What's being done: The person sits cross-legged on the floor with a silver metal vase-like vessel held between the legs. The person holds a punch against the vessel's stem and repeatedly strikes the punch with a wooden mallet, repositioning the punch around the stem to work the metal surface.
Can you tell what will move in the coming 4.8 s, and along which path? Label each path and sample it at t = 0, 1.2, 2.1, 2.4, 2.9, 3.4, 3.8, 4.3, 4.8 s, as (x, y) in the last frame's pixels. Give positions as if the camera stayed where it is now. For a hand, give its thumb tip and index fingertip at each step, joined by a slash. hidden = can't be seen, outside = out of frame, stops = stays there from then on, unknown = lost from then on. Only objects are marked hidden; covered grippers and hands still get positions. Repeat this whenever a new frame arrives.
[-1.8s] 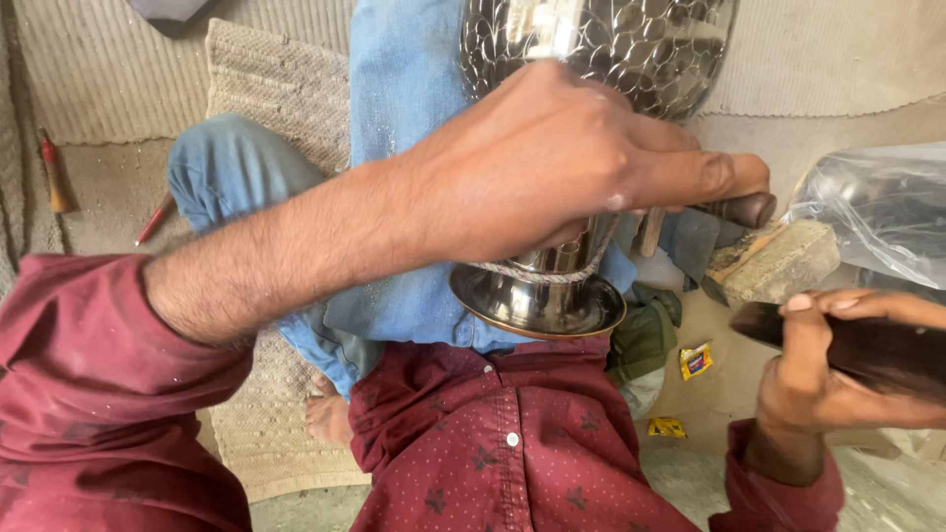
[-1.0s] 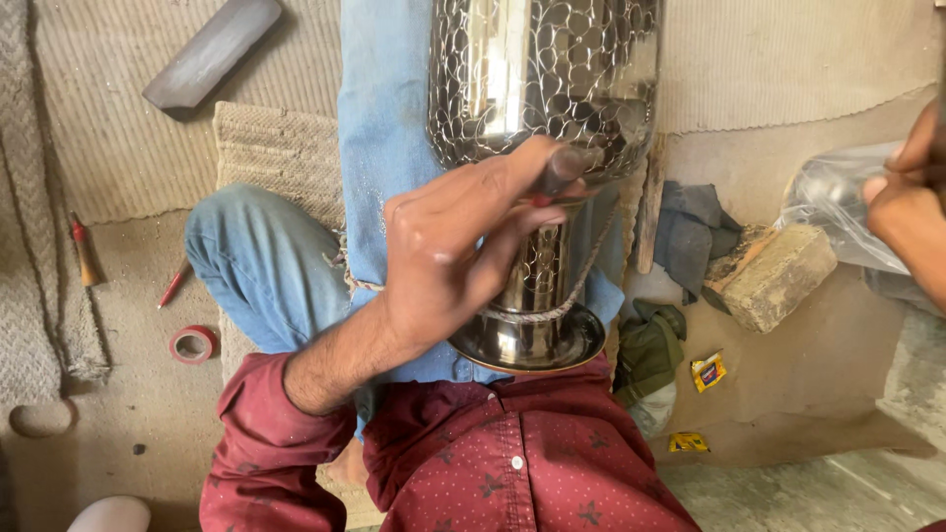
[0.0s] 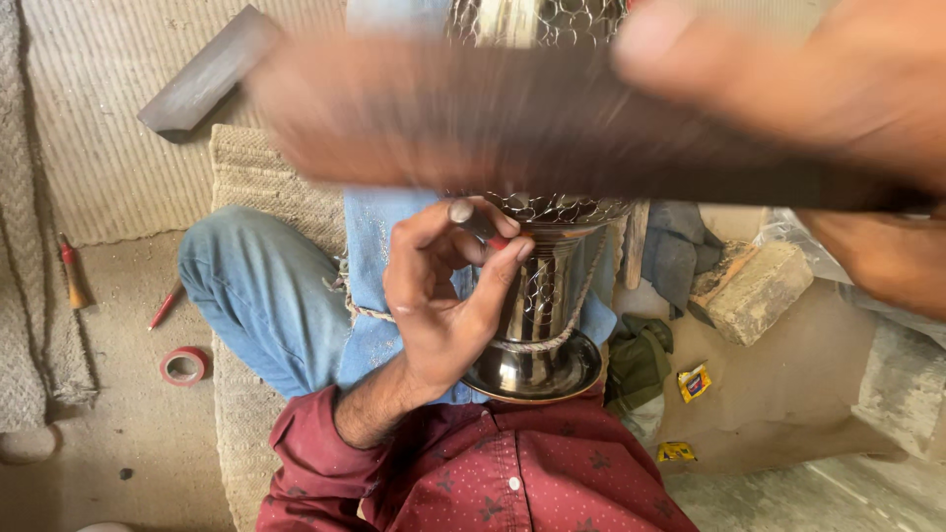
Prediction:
metal punch with red band: (482, 229) (668, 237) (673, 301) (672, 316) (650, 242) (558, 217) (516, 226) (572, 228) (636, 230)
dark wooden mallet: (554, 126) (835, 247) (789, 319) (894, 395) (814, 220) (836, 83) (627, 107) (647, 100) (886, 304)
left hand: (521, 246)/(471, 210) (568, 241)/(689, 197) (599, 284)/(700, 271) (609, 297)/(714, 293) (562, 268)/(653, 202) (562, 247)/(549, 186) (543, 253)/(505, 202) (568, 255)/(560, 197) (554, 273)/(636, 202)
right hand: (752, 153)/(654, 68) (742, 293)/(827, 247) (741, 337)/(818, 364) (794, 335)/(883, 338) (834, 311)/(910, 260) (848, 217)/(804, 115) (820, 165)/(663, 86) (815, 159)/(739, 81) (867, 275)/(892, 256)

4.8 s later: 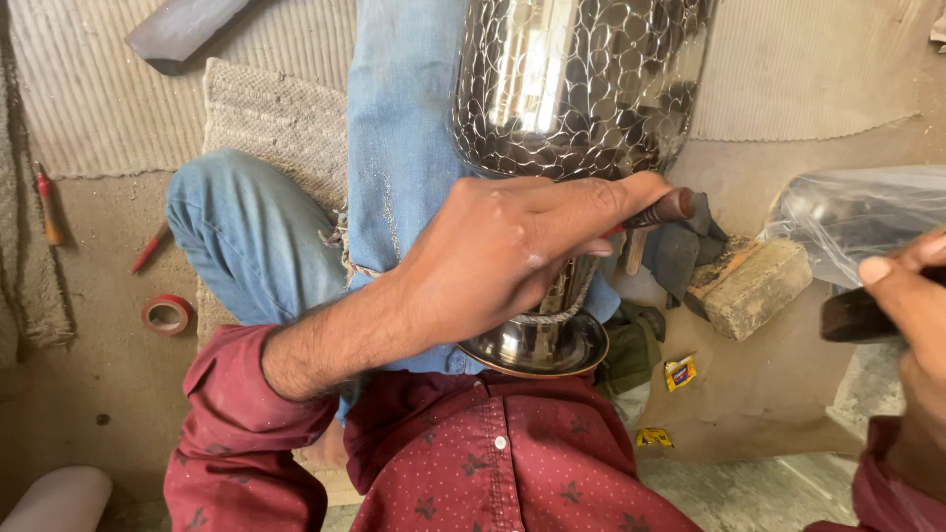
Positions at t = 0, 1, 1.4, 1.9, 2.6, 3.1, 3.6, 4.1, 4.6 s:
metal punch with red band: (650, 213) (673, 286) (604, 202) (517, 202) (546, 215) (607, 216) (647, 272) (616, 241) (534, 212)
dark wooden mallet: (879, 310) (836, 302) outside (656, 66) (659, 107) (912, 209) (847, 270) (930, 221) (707, 103)
left hand: (558, 251)/(655, 182) (574, 272)/(714, 253) (569, 231)/(608, 156) (540, 231)/(515, 167) (554, 237)/(536, 172) (582, 248)/(610, 178) (574, 266)/(667, 240) (571, 260)/(623, 207) (555, 243)/(534, 176)
right hand: (865, 281)/(894, 264) (822, 336)/(891, 316) (877, 270)/(904, 256) (855, 187)/(739, 99) (855, 192)/(737, 84) (835, 285)/(850, 238) (812, 313)/(841, 313) (837, 299)/(859, 277) (817, 157)/(828, 120)

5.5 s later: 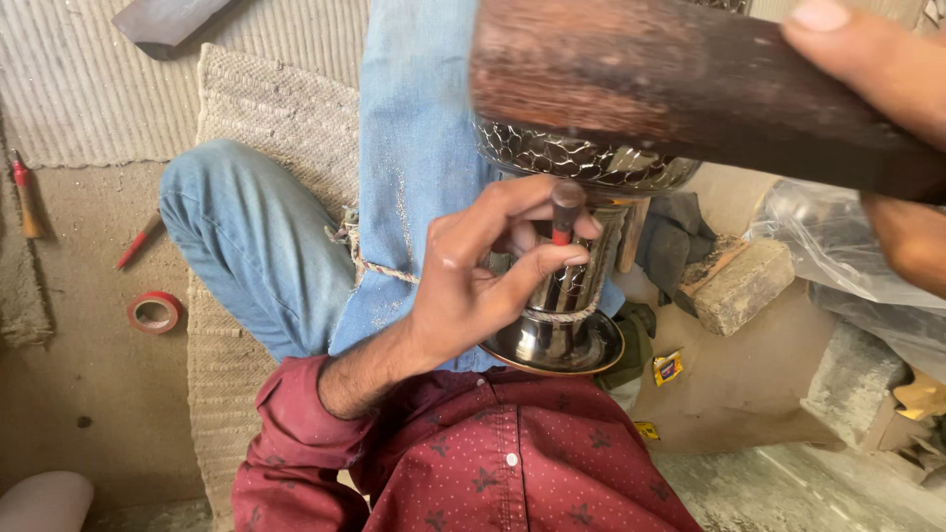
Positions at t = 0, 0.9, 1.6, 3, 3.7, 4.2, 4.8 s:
metal punch with red band: (563, 219) (644, 286) (571, 232) (601, 224) (643, 289) (652, 319) (587, 248)
dark wooden mallet: (695, 92) (888, 313) (723, 179) (790, 148) (778, 297) (794, 355) (886, 140)
left hand: (572, 245)/(559, 192) (594, 296)/(662, 261) (578, 250)/(581, 191) (592, 259)/(606, 190) (621, 303)/(693, 266) (598, 316)/(680, 297) (580, 268)/(598, 218)
right hand: (816, 172)/(833, 128) (800, 328)/(844, 278) (823, 223)/(829, 224) (810, 260)/(812, 223) (792, 349)/(812, 357) (799, 345)/(825, 354) (845, 254)/(843, 204)

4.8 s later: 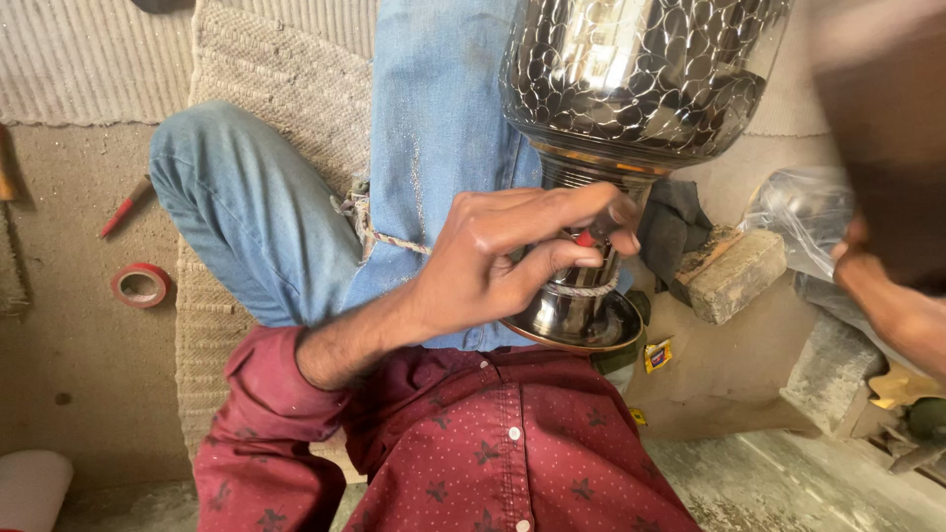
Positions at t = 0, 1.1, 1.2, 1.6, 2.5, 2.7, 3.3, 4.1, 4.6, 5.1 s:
metal punch with red band: (597, 229) (594, 221) (612, 215) (619, 235) (667, 294) (665, 305) (654, 295) (607, 263) (561, 223) (512, 230)
dark wooden mallet: (887, 133) (816, 80) (809, 74) (776, 202) (837, 314) (812, 350) (864, 312) (921, 276) (732, 123) (626, 136)
left hand: (588, 250)/(611, 198) (593, 250)/(598, 185) (600, 252)/(618, 178) (614, 261)/(645, 193) (622, 293)/(697, 277) (614, 311)/(695, 293) (605, 304)/(693, 276) (585, 278)/(640, 236) (561, 253)/(572, 198) (536, 255)/(517, 207)

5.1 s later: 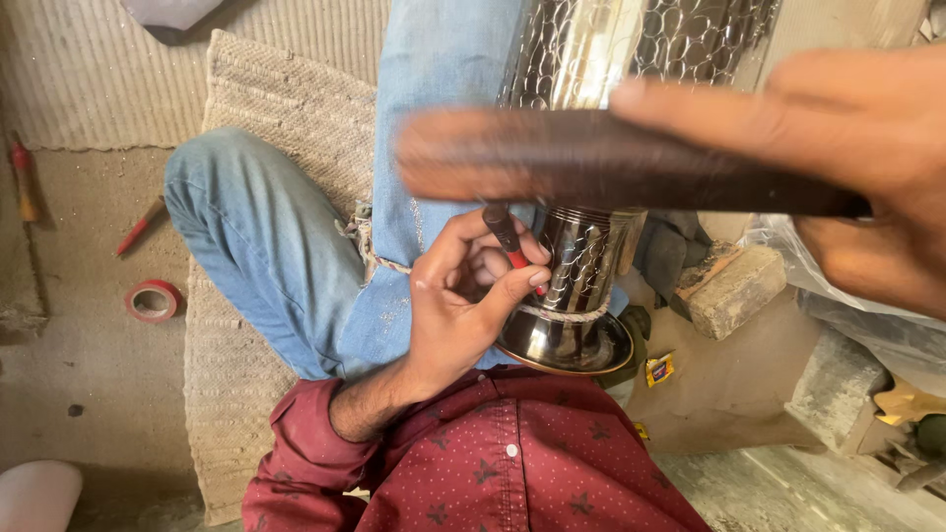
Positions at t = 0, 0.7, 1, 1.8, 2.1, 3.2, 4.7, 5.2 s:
metal punch with red band: (511, 248) (455, 334) (420, 387) (438, 231) (488, 232) (568, 235) (574, 235) (588, 247)
dark wooden mallet: (621, 160) (783, 298) (670, 223) (773, 353) (786, 233) (708, 165) (790, 209) (740, 154)
silver patterned metal vase: (621, 96) (674, 185) (587, 122) stops
left hand: (534, 273)/(516, 226) outside (439, 368)/(468, 354) (470, 251)/(434, 208) (517, 252)/(477, 198) (567, 262)/(566, 199) (581, 266)/(589, 193) (579, 270)/(601, 215)
right hand: (795, 173)/(670, 97) (664, 287)/(751, 245) (597, 302)/(608, 251) (597, 308)/(674, 268) (648, 295)/(700, 237) (803, 230)/(782, 145) (761, 277)/(850, 219) (809, 214)/(811, 184)

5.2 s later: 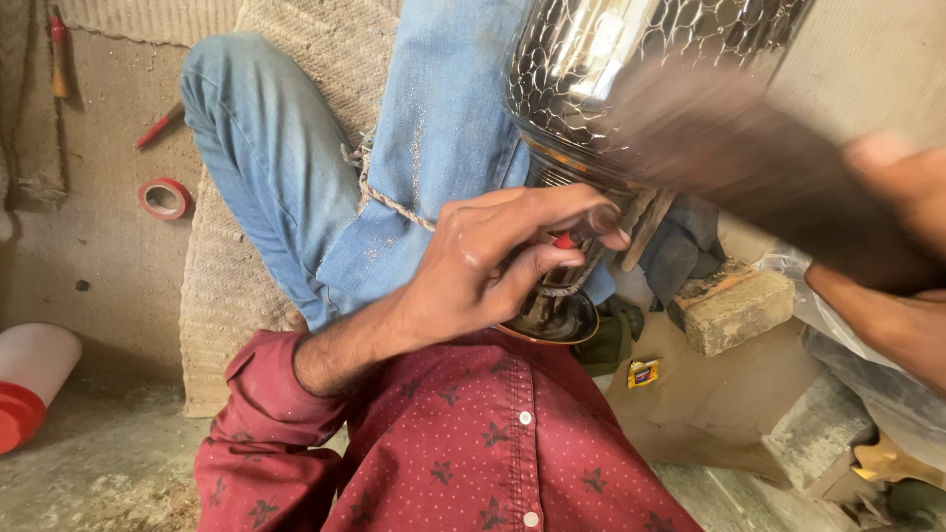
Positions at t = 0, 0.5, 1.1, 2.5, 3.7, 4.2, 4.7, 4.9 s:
metal punch with red band: (582, 231) (523, 218) (538, 221) (613, 314) (538, 237) (541, 225) (501, 231) (487, 233)
dark wooden mallet: (769, 170) (707, 105) (700, 149) (846, 389) (657, 194) (668, 168) (651, 156) (625, 179)
left hand: (569, 253)/(600, 200) (545, 239)/(516, 192) (550, 244)/(532, 191) (560, 307)/(652, 289) (546, 255)/(550, 199) (547, 249)/(538, 200) (515, 245)/(497, 213) (513, 249)/(478, 213)
right hand: (823, 246)/(833, 216) (822, 200)/(753, 148) (824, 239)/(763, 160) (743, 348)/(787, 349) (793, 252)/(731, 184) (784, 260)/(763, 168) (770, 247)/(745, 166) (764, 246)/(684, 170)

